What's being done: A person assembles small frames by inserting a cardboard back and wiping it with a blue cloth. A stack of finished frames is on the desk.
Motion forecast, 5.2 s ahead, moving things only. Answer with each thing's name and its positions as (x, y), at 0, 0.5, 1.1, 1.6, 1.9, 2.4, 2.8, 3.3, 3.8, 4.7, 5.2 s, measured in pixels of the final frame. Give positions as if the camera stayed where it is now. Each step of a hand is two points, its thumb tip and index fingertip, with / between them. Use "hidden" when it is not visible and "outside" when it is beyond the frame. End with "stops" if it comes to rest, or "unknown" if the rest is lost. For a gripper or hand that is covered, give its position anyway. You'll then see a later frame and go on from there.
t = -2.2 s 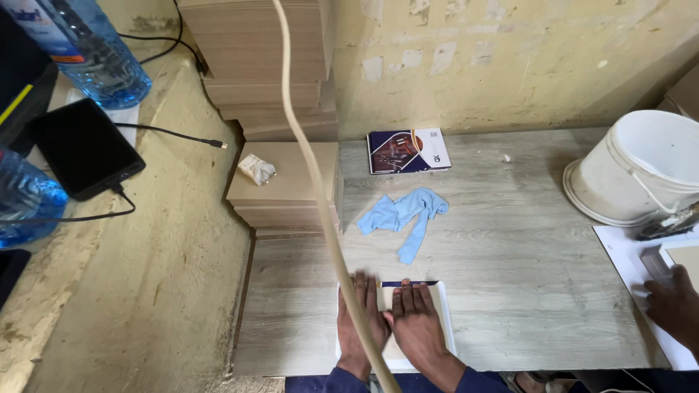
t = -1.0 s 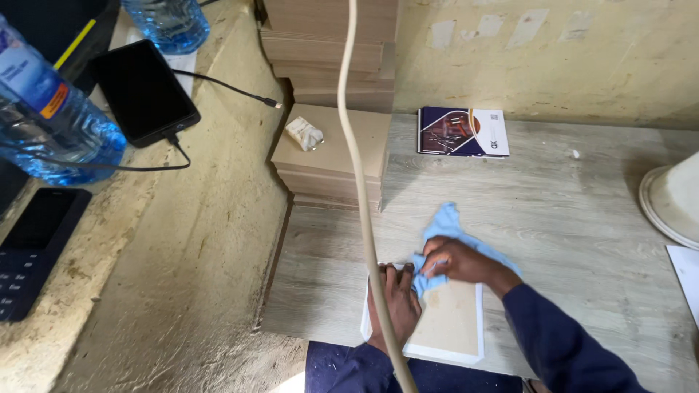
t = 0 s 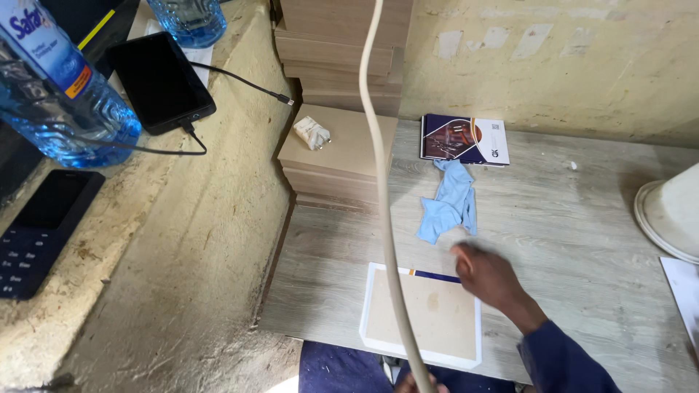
light blue cloth: (450, 203) (450, 203) (450, 203) (450, 203) (450, 203) (450, 203) (428, 259) (406, 230) (476, 255) (489, 235) (489, 235)
cardboard-backed frame with purple and white edges: (422, 316) (451, 346) (415, 322) (413, 314) (418, 311) (421, 315) (420, 316) (419, 316) (418, 315) (422, 339) (423, 343)
left hand: (425, 389)/(411, 362) (414, 349)/(407, 350) (397, 288)/(382, 276) (391, 276)/(388, 278) (408, 299)/(406, 282) (405, 301)/(407, 272) (402, 305)/(406, 279) (403, 308)/(403, 292) (424, 361)/(429, 368) (389, 294)/(377, 316) (386, 299)/(388, 305)
right hand: (464, 273)/(451, 259) (461, 334)/(466, 316) (466, 308)/(470, 311) (403, 296)/(413, 278) (416, 307)/(412, 290) (420, 295)/(436, 293) (441, 293)/(446, 294) (409, 273)/(416, 276) (497, 288)/(482, 283) (458, 304)/(457, 315) (452, 295)/(453, 285)

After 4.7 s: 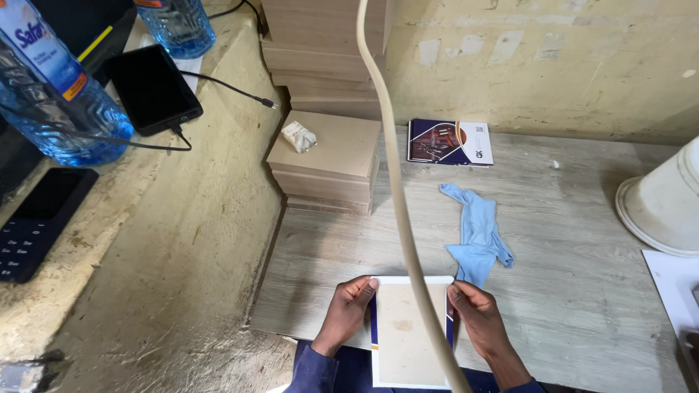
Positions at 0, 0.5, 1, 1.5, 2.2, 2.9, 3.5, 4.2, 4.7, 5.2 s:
light blue cloth: (477, 233) (477, 233) (477, 233) (477, 233) (477, 233) (477, 233) (477, 233) (436, 220) (407, 217) (403, 199)
left hand: (378, 287)/(366, 307) (376, 293)/(378, 299) (381, 290)/(380, 297) (386, 284)/(395, 277) (377, 284)/(383, 279) (387, 276)/(388, 273) (399, 292)/(400, 270) (402, 301)/(407, 279) (402, 306)/(409, 301) outside
right hand: (447, 297)/(446, 308) (441, 289)/(443, 280) (456, 294)/(452, 288) (476, 292)/(471, 301) (443, 301)/(437, 302) (442, 279)/(438, 276) (416, 298)/(428, 290) (433, 286)/(435, 291) (377, 275)/(380, 276) (394, 286)/(397, 289)

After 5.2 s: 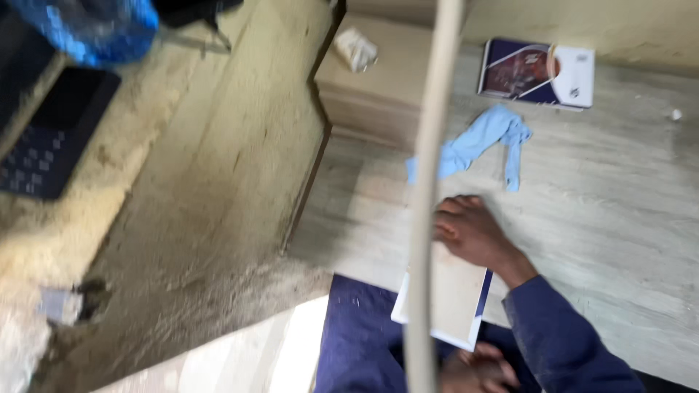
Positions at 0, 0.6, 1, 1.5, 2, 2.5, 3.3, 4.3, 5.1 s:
light blue cloth: (478, 140) (478, 140) (478, 140) (478, 140) (478, 140) (478, 140) (478, 140) (478, 140) (489, 166)
cardboard-backed frame with purple and white edges: (448, 282) (406, 230) (395, 290) (430, 278) (439, 293) (443, 294) (462, 297) (438, 274) (447, 271)
left hand: (499, 370)/(503, 354) (397, 288)/(380, 269) (383, 307)/(333, 270) (398, 240)/(398, 252) (409, 247)/(408, 244) (408, 253)/(407, 248) (426, 256)/(431, 250) (419, 218)/(420, 216) (433, 244)/(442, 221)
right hand: (440, 236)/(442, 238) (411, 213)/(420, 196) (434, 243)/(426, 230) (478, 250)/(476, 235) (494, 254)/(488, 245) (497, 262)/(486, 256) (521, 263)/(518, 258) (455, 242)/(467, 228) (475, 238)/(478, 241)

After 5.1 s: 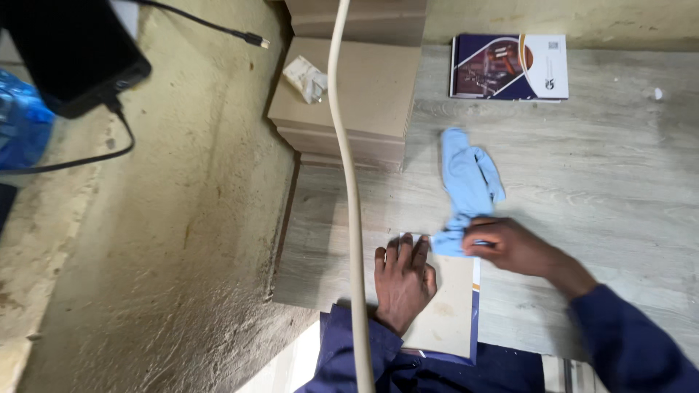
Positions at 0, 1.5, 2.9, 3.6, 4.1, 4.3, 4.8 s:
light blue cloth: (467, 188) (419, 168) stops
cardboard-backed frame with purple and white edges: (439, 298) (443, 302) (508, 65) stops
cardboard-backed frame with white edges: hidden hidden hidden hidden (674, 278) (674, 278) (679, 291)
left hand: (421, 269)/(427, 244) (390, 265)/(395, 255) (398, 274)/(398, 269) (398, 270)/(399, 269) (410, 249)/(393, 217) (398, 241)/(397, 247) (600, 330)/(594, 347)
right hand: (464, 256)/(468, 259) (488, 345)/(481, 337) (561, 102)/(565, 89) (463, 68)/(458, 42) (434, 78)/(435, 67) (431, 273)/(419, 247) outside

